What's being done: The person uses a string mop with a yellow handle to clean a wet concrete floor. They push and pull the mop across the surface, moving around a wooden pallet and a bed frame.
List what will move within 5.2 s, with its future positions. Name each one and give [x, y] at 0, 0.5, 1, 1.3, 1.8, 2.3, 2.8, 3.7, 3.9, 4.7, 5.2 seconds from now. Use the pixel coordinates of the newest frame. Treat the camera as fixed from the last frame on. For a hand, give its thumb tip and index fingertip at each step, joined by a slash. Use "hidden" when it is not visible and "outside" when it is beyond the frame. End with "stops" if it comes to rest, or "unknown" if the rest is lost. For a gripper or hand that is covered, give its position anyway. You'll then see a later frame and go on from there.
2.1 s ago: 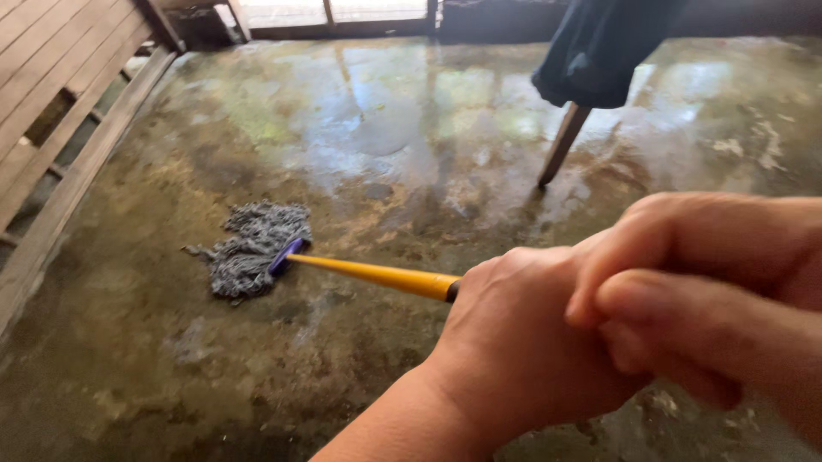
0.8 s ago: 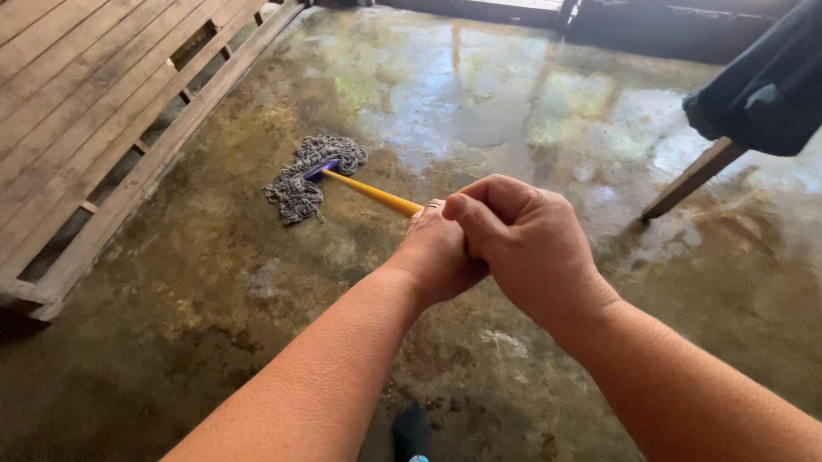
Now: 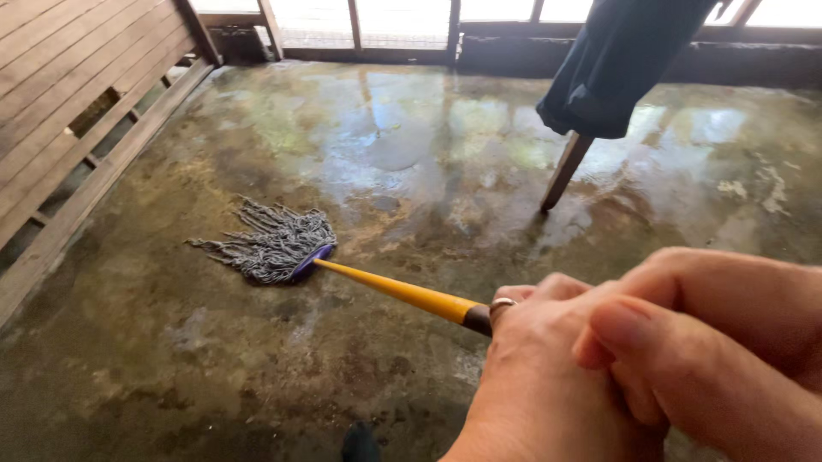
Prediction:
string mop with yellow handle: [383, 285] [280, 256] [157, 193] [136, 162] [162, 139] [195, 87] [206, 129] [400, 183] [449, 205] [556, 260] [477, 241]
left hand: [649, 365]/[656, 344] [419, 352]/[425, 343] [298, 255]/[290, 240] [261, 228]/[259, 225] [271, 192]/[270, 190] [284, 124]/[285, 121] [331, 193]/[325, 202] [618, 254]/[610, 242] [674, 317]/[652, 300] outside [587, 355]/[580, 349]
right hand: [626, 318]/[629, 346] [352, 360]/[361, 359] [142, 242]/[158, 240] [135, 197]/[151, 195] [168, 147]/[187, 160] [199, 97]/[219, 116] [216, 144]/[228, 146] [590, 180]/[597, 205] [642, 229]/[632, 257] outside/[816, 353] [567, 313]/[567, 333]

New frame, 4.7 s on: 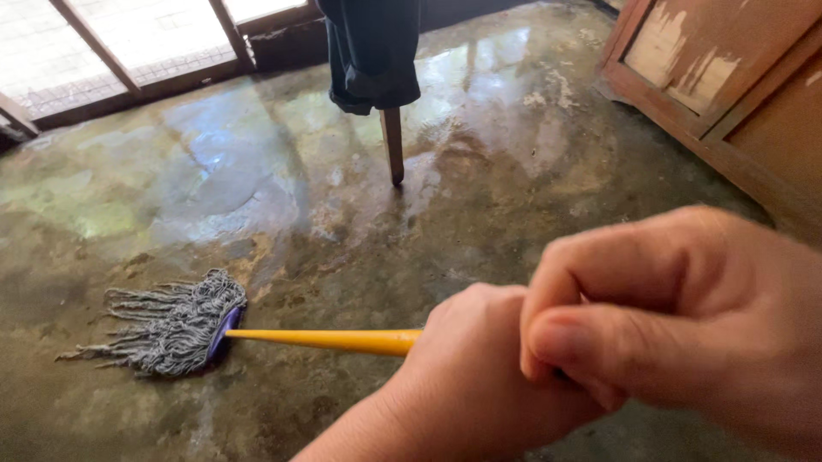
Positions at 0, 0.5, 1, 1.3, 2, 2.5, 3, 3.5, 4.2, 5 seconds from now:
string mop with yellow handle: [319, 339] [269, 306] [229, 257] [157, 246] [142, 205] [99, 222] [115, 214] [235, 195] [344, 146] [174, 122]
left hand: [628, 383]/[593, 359] [433, 359]/[427, 355] [460, 278]/[441, 277] [331, 289]/[324, 284] [343, 200]/[347, 197] [281, 271]/[269, 269] [308, 249]/[295, 250] [436, 205]/[416, 200] [560, 133]/[530, 150] [465, 98]/[459, 107]
right hand: [568, 331]/[563, 341] [376, 361]/[386, 376] [434, 241]/[434, 232] [252, 263]/[258, 271] [362, 162]/[374, 173] [215, 237]/[222, 252] [240, 210]/[251, 229] [377, 152]/[379, 176] [509, 48]/[501, 76] outside

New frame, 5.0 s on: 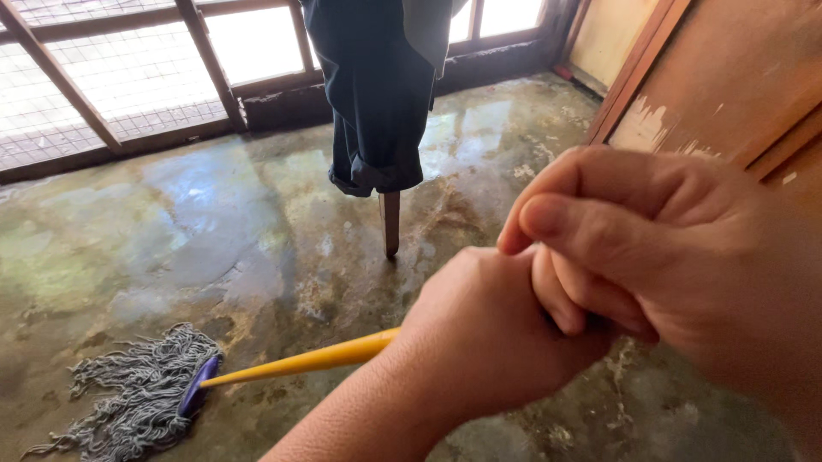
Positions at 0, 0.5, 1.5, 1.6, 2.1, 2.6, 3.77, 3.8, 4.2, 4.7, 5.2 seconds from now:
string mop with yellow handle: [295, 363] [171, 430] [53, 432] [51, 438] [107, 422] [208, 388] [362, 344] [376, 340] [381, 357] [291, 375] [307, 361]
left hand: [621, 338]/[595, 326] [435, 441]/[408, 433] [301, 418]/[279, 414] [303, 426]/[281, 428] [324, 448]/[315, 443] [472, 370]/[447, 361] [550, 300]/[521, 305] [574, 287]/[538, 294] [557, 327]/[538, 322] [467, 385]/[447, 373] [495, 379]/[486, 369]
right hand: [555, 193]/[527, 235] [353, 419]/[355, 437] [201, 409]/[213, 419] [206, 419]/[219, 424] [245, 453]/[258, 445] [423, 314]/[419, 328] [550, 264]/[535, 257] [580, 242]/[565, 234] [544, 318]/[520, 284] [458, 396]/[438, 345] [496, 394]/[511, 362]

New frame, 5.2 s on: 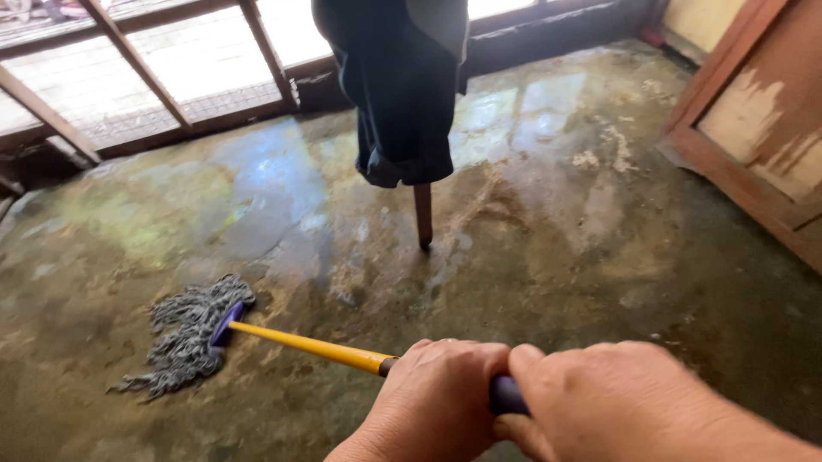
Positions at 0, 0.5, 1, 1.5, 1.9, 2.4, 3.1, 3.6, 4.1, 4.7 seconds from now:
string mop with yellow handle: [302, 343] [198, 285] [120, 263] [53, 261] [81, 260] [175, 257] [314, 322] [319, 311] [203, 308] outside
left hand: [510, 405]/[501, 391] [341, 344]/[335, 339] [295, 305]/[285, 298] [209, 329]/[200, 317] [239, 318]/[231, 311] [333, 307]/[332, 299] [528, 392]/[519, 357] [495, 362]/[484, 343] [376, 374]/[381, 344] [81, 387]/[78, 338]
right hand: [507, 424]/[537, 388] [333, 360]/[366, 345] [296, 331]/[332, 308] [171, 343]/[213, 328] [218, 332]/[265, 320] [310, 313]/[342, 303] [503, 396]/[528, 367] [497, 378]/[524, 365] [374, 406]/[391, 373] [106, 424]/[129, 365]

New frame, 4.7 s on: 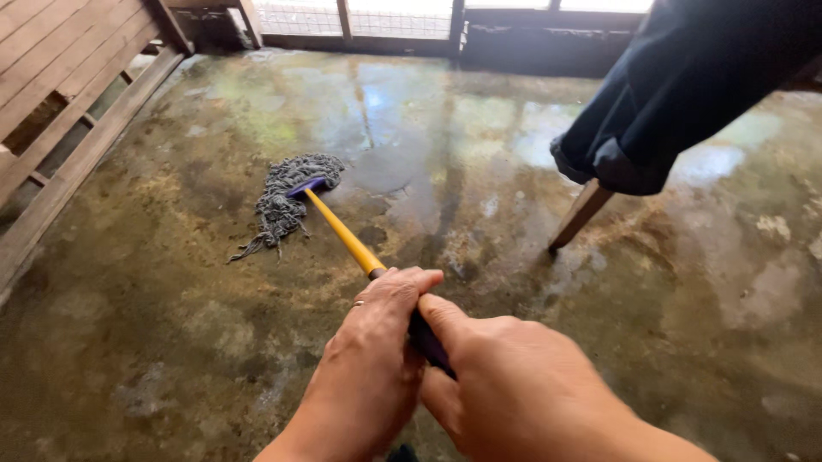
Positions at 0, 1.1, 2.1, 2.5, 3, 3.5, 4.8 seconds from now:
string mop with yellow handle: [338, 227] [325, 175] [677, 412] outside outside outside hidden
left hand: [417, 327]/[430, 277] [427, 238]/[422, 225] outside unknown
right hand: [433, 377]/[440, 317] [404, 248]/[418, 240] outside unknown

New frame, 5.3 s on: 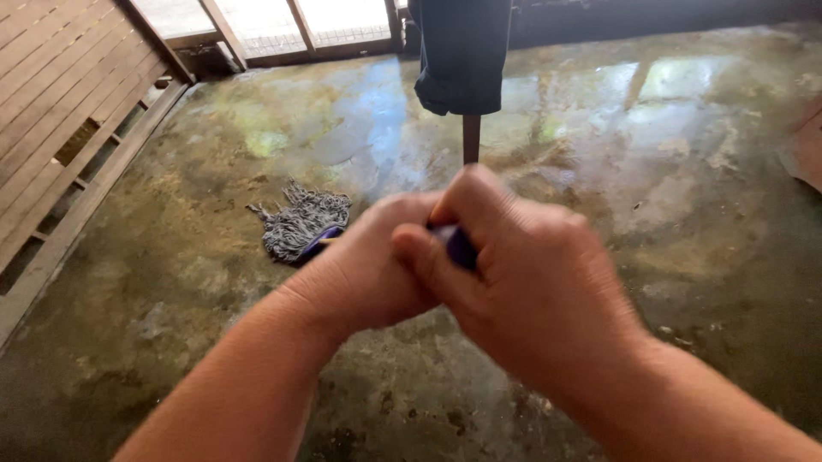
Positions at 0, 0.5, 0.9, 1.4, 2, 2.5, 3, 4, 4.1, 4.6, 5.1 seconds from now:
string mop with yellow handle: [329, 241] [328, 249] [319, 260] [259, 152] [195, 130] [139, 126] [164, 86] [168, 34] [164, 35] [162, 44] [172, 61]
left hand: [472, 267]/[465, 268] [441, 299]/[448, 286] [459, 312]/[459, 292] [367, 188]/[367, 177] [276, 157]/[278, 149] [224, 137]/[226, 129] [228, 93]/[234, 94] [198, 47]/[215, 46] [195, 43]/[213, 40] [198, 41]/[211, 41] [205, 71]/[213, 79]
right hand: [411, 242]/[454, 233] [389, 288]/[423, 269] [409, 304]/[448, 277] [314, 178]/[342, 160] [229, 158]/[253, 148] [186, 137]/[210, 127] [185, 91]/[208, 83] [192, 50]/[203, 42] [189, 38]/[202, 35] [179, 38]/[189, 38] [197, 65]/[200, 76]

